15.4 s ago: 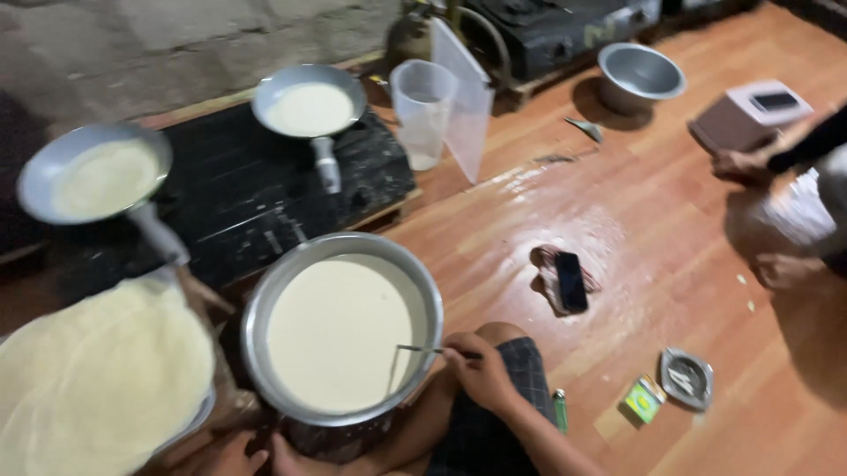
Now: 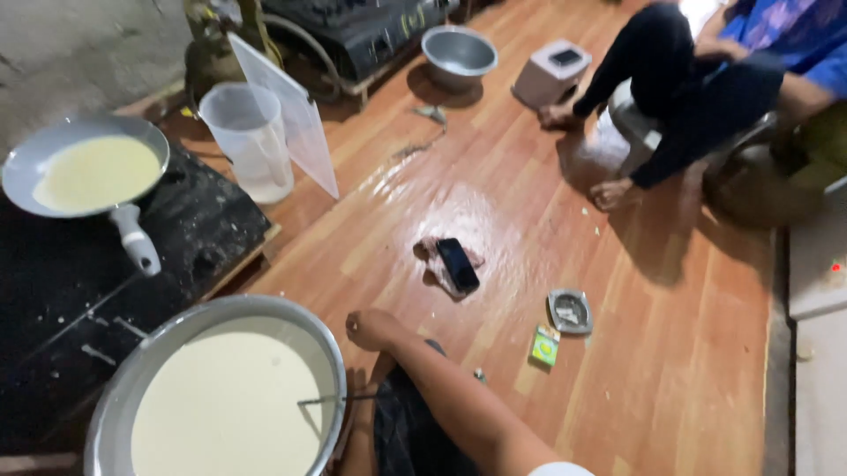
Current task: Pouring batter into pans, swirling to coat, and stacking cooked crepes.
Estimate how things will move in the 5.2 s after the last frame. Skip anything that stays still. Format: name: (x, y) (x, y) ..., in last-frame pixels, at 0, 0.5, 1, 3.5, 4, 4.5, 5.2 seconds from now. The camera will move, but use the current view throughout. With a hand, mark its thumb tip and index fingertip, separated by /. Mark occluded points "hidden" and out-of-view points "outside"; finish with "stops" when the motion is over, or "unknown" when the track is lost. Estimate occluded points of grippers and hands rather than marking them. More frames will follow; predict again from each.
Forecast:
right hand: (349, 330)/(352, 328) (349, 331)/(350, 326) (343, 337)/(343, 336) (353, 330)/(353, 327) (353, 335)/(356, 334) (350, 336)/(352, 339) (355, 346)/(357, 350)

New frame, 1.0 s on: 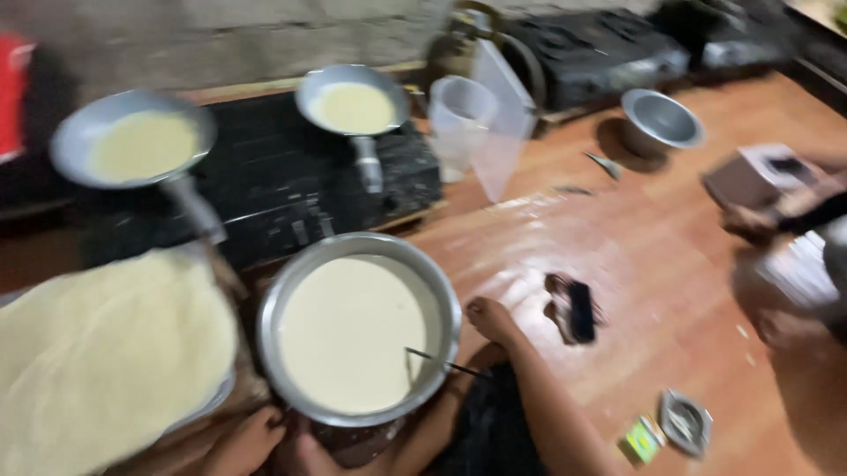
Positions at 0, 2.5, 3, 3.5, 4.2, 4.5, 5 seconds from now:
right hand: (472, 315)/(471, 315) (481, 315)/(479, 313) (476, 320)/(475, 321) (474, 319)/(472, 323) (475, 329)/(473, 334) stops

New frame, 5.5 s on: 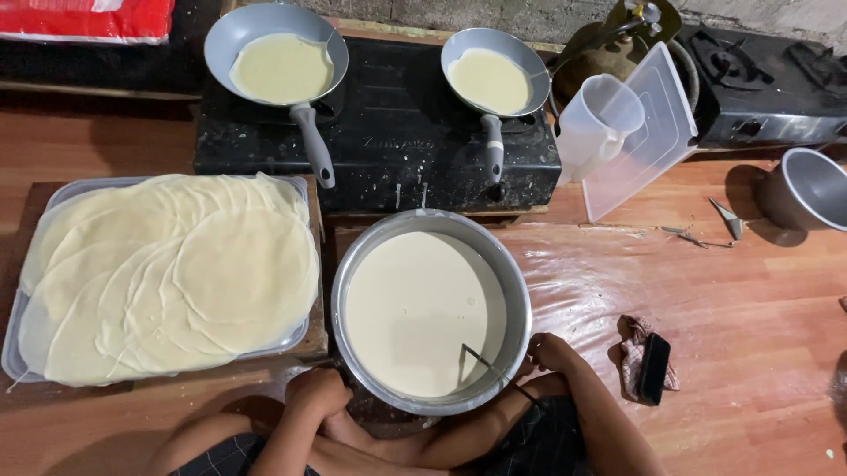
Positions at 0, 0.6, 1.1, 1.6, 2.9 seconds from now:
right hand: (532, 350)/(529, 356) (538, 355)/(530, 354) (533, 354)/(530, 354) (532, 352)/(530, 352) (537, 352)/(542, 329)

